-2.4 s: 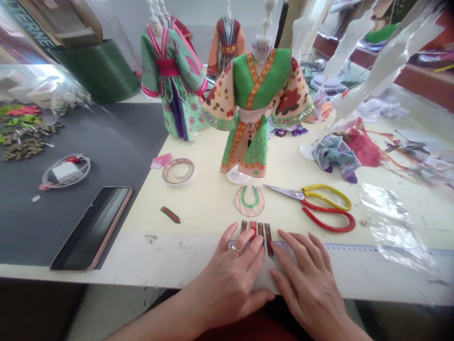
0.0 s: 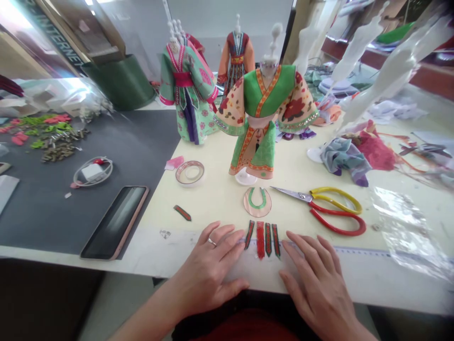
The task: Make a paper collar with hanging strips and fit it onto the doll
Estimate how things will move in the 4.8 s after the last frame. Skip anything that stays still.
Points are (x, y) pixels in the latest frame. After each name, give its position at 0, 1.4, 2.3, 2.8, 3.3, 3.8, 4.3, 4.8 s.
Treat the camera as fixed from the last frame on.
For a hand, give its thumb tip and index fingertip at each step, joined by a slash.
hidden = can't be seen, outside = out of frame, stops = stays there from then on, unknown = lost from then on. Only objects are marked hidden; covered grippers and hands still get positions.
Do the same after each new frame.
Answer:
left hand: (247, 279)/(246, 246) (249, 281)/(253, 245) (248, 282)/(255, 250) stops

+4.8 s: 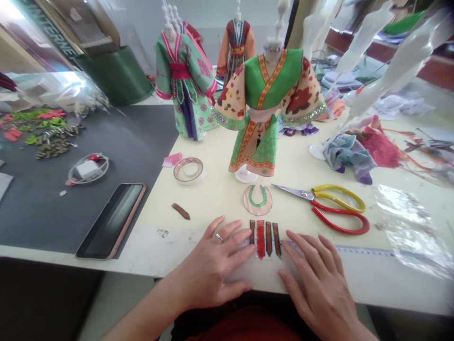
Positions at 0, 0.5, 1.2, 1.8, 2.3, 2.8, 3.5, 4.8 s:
pointed red strip with dark green edges: (181, 211) (181, 211) (181, 211) (181, 211) (181, 211) (181, 211) (181, 211) (216, 225)
left hand: (248, 281)/(256, 250) (248, 282)/(256, 250) (249, 282)/(257, 248) (249, 281)/(254, 249) (250, 283)/(258, 248) (250, 284)/(256, 241) (251, 285)/(256, 242) (224, 260)/(224, 235)

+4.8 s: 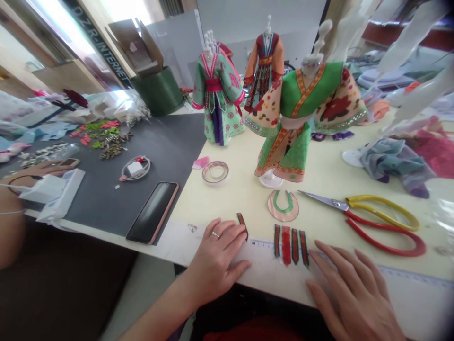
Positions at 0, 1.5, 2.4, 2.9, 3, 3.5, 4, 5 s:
pointed red strip with dark green edges: (243, 225) (270, 236) stops
left hand: (249, 259)/(249, 236) (271, 276)/(274, 253) (270, 278)/(275, 251) (272, 283)/(277, 249) (273, 284)/(276, 249) (272, 281)/(274, 251) stops

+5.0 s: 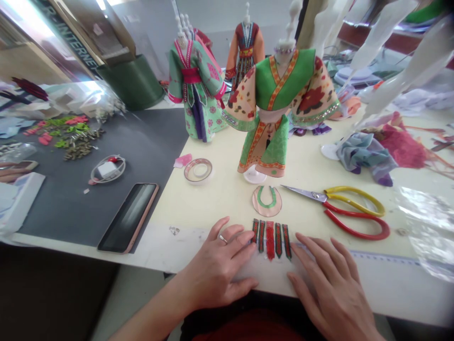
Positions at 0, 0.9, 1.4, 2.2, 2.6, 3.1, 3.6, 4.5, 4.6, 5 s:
pink and green paper collar: (267, 207) (267, 207) (267, 207) (267, 207) (267, 207) (267, 206) (268, 204) stops
left hand: (255, 278)/(256, 248) (256, 281)/(257, 244) (255, 279)/(257, 244) (238, 251)/(244, 234) (251, 191)/(257, 193) (261, 192)/(260, 194) (256, 194)/(255, 194) (258, 197)/(261, 181) (259, 198)/(261, 180) (259, 200)/(265, 178)
right hand: (294, 269)/(292, 245) (294, 270)/(292, 246) (294, 269)/(292, 245) (300, 272)/(295, 246) (290, 204)/(285, 204) (279, 196)/(277, 199) (282, 194)/(283, 197) (279, 199)/(284, 170) (279, 202)/(278, 171) (277, 201)/(276, 197)

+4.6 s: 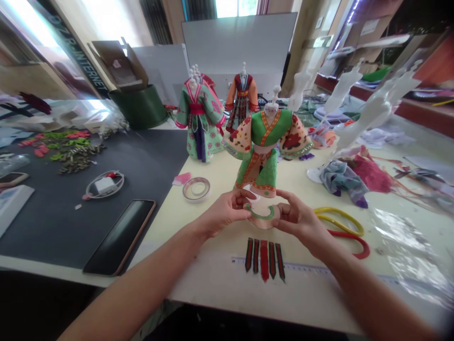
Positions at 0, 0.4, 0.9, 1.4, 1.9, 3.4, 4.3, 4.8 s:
pink and green paper collar: (262, 218) (261, 220) (263, 229) (265, 236) stops
left hand: (254, 217)/(256, 200) (254, 219)/(260, 199) (259, 223)/(265, 203) (260, 225)/(266, 204) (258, 230)/(268, 205) stops
right hand: (272, 221)/(270, 193) (270, 220)/(269, 216) (269, 226)/(273, 225) (274, 235)/(275, 228) stops

